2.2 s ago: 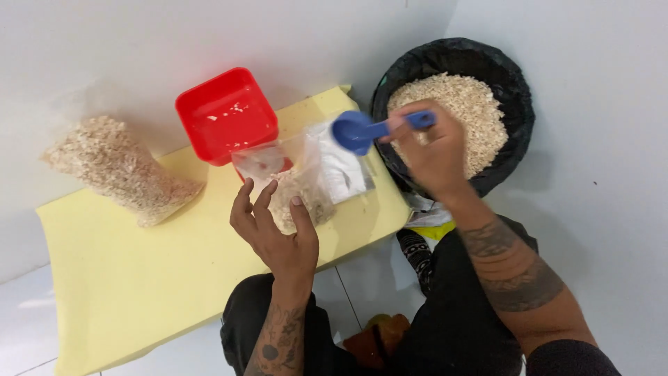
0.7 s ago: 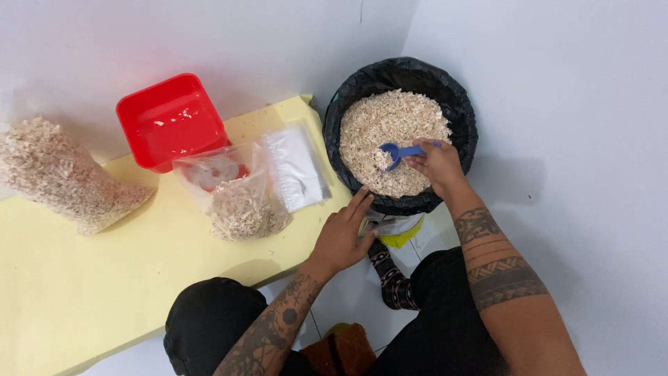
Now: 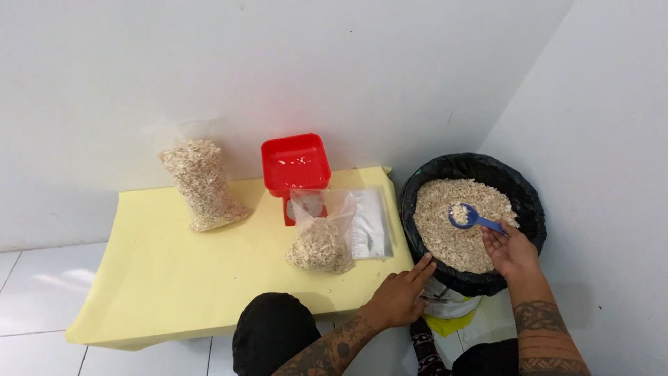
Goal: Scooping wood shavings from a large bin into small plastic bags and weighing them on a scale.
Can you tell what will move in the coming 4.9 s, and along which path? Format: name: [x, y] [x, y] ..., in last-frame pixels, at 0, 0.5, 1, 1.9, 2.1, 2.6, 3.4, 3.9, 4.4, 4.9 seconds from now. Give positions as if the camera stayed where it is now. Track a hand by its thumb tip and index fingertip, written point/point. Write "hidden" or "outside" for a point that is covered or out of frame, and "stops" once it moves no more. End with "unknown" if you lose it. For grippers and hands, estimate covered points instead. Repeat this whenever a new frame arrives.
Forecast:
blue plastic scoop: [473, 218] [466, 211] [416, 197] [358, 193] [350, 195] [337, 205] [443, 216] [429, 234] stops
partly filled clear bag of shavings: [320, 236] [320, 236] [320, 236] [322, 231] [322, 230] [327, 231] [325, 218] [323, 219] [326, 236] [322, 241]
left hand: [420, 303]/[431, 265] [420, 300]/[424, 264] [377, 263]/[375, 227] [300, 234]/[305, 204] [299, 238]/[305, 204] [307, 237]/[303, 195] [338, 223]/[341, 205] [311, 204]/[306, 191] [315, 225]/[315, 218] [296, 239]/[300, 225]
right hand: [504, 223]/[498, 221] [493, 223]/[491, 216] [443, 205]/[443, 200] [384, 193]/[382, 188] [375, 193]/[375, 187] [352, 206]/[349, 197] [450, 209]/[446, 211] [427, 243]/[454, 212] [371, 233]/[371, 210] [344, 227]/[342, 231]

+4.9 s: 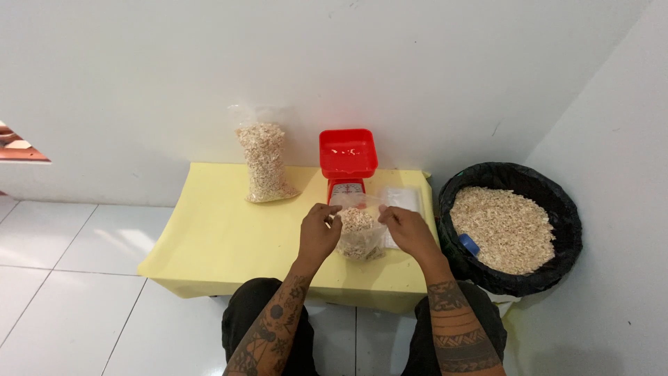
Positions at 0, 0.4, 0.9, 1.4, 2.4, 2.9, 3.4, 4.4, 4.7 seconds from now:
partly filled clear bag of shavings: [359, 228] [355, 226] [356, 222] [358, 222] [355, 229] [356, 226] [363, 189] [346, 113] [349, 118]
left hand: [336, 222]/[341, 210] [326, 221]/[332, 204] [333, 228]/[334, 199] [316, 201]/[327, 204] [330, 247]/[331, 228] [334, 242]/[336, 226] [335, 218]/[330, 199] [318, 137]/[329, 126] [324, 140]/[330, 135]
right hand: [384, 217]/[380, 221] [389, 213]/[382, 206] [384, 202]/[374, 190] [407, 185]/[385, 189] [377, 246]/[378, 236] [374, 254]/[377, 238] [380, 223]/[382, 212] [356, 155]/[362, 141] [364, 159]/[364, 143]

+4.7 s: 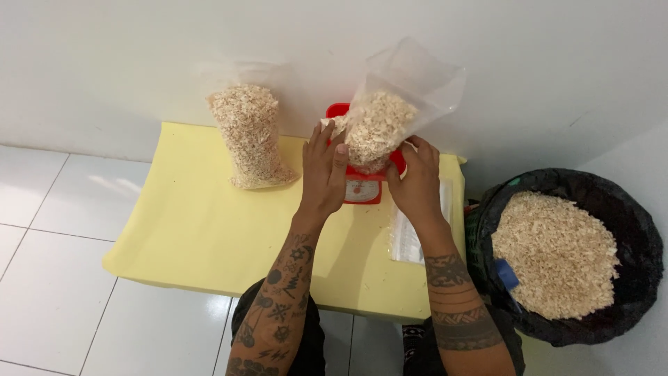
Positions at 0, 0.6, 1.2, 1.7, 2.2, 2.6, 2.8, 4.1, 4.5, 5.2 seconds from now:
partly filled clear bag of shavings: [383, 118] [388, 127] [373, 128] stops
left hand: [344, 146]/[349, 130] [358, 160]/[345, 130] [345, 167]/[332, 148] [374, 222]/[352, 185] [359, 227]/[374, 198] [374, 238]/[372, 198] [379, 240]/[381, 202] [317, 209]/[347, 196] [332, 224]/[328, 210] [332, 205]/[337, 192]
right hand: [392, 164]/[394, 142] [387, 175]/[387, 148] [398, 177]/[406, 152] [420, 190]/[432, 171] [370, 248]/[378, 209] [370, 245]/[378, 200] [373, 243]/[380, 195] [466, 206]/[455, 188] [478, 222]/[477, 217] [450, 211]/[449, 197]

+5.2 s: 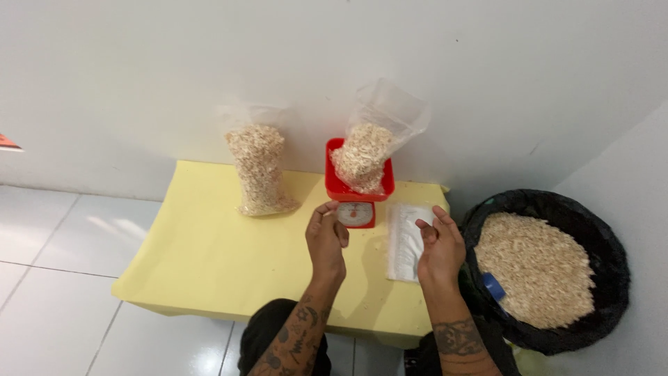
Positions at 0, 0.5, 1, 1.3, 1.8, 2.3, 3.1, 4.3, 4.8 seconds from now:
partly filled clear bag of shavings: [368, 146] [368, 146] [373, 141] [368, 135] [391, 134] [382, 265] [366, 283] [366, 300] [363, 309]
left hand: [333, 215]/[337, 205] [323, 197]/[327, 184] [349, 175]/[337, 157] [347, 172]/[344, 157] [367, 220]/[359, 170] [356, 320]/[354, 286] [349, 297]/[346, 278] [342, 317]/[342, 280] [346, 340]/[337, 298]
right hand: [437, 222]/[436, 210] [410, 190]/[403, 183] [375, 178]/[383, 167] [374, 176]/[373, 171] [411, 171]/[407, 161] [407, 292]/[406, 281] [382, 300]/[382, 288] [390, 319]/[390, 301] [387, 337]/[390, 306]

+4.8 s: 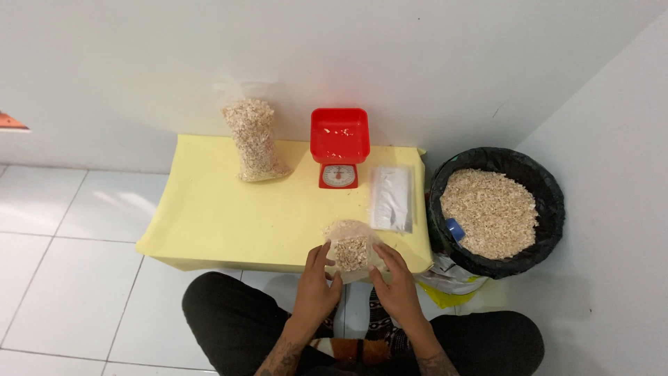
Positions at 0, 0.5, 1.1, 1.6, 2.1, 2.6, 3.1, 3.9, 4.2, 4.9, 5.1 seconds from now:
blue plastic scoop: [455, 231] [455, 231] [455, 231] [455, 231] [451, 236] [481, 248] [456, 235] [478, 239] [479, 236] [478, 234] [473, 234]
partly filled clear bag of shavings: [351, 250] [347, 231] [340, 194] stops
left hand: [338, 276]/[330, 243] [330, 239]/[323, 209] [336, 183]/[324, 164] [415, 245]/[407, 230] [443, 231]/[436, 208] [433, 243]/[429, 220] stops
right hand: [371, 271]/[374, 247] [377, 235]/[373, 212] [380, 202]/[382, 189] [441, 252]/[468, 239] [456, 250]/[457, 244] [483, 257]/[486, 250] [458, 244]/[459, 238] [483, 265]/[490, 256] [484, 262]/[494, 255] [484, 260]/[489, 251] [480, 260]/[483, 251]

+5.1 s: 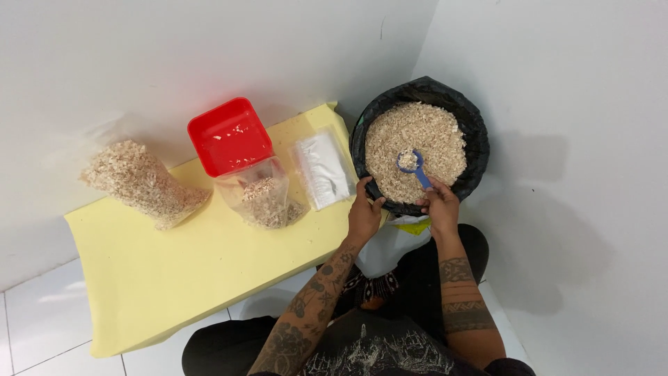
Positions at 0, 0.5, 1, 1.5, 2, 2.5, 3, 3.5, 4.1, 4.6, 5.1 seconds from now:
blue plastic scoop: [415, 167] [413, 174] [301, 172] [254, 198] [253, 205] [236, 210] [305, 182] [405, 198] [398, 208] [401, 204] [408, 168]
partly filled clear bag of shavings: [262, 195] [262, 195] [264, 212] [271, 212] [264, 210] [264, 211] [252, 207] stops
left hand: [380, 197]/[367, 178] [357, 229]/[354, 215] [252, 230]/[244, 212] [261, 220]/[259, 212] [259, 221]/[257, 210] [262, 221]/[260, 214] [311, 238]/[305, 229] [358, 223]/[359, 213] [377, 193]/[358, 172] [368, 196]/[352, 175] [367, 195]/[351, 173]
right hand: [430, 189]/[430, 178] [439, 188]/[440, 176] [350, 174]/[346, 160] [303, 195]/[297, 181] [298, 201]/[288, 187] [289, 210]/[276, 201] [352, 188]/[350, 175] [417, 220]/[415, 215] [410, 226]/[404, 222] [425, 212]/[408, 218] [416, 178]/[418, 174]

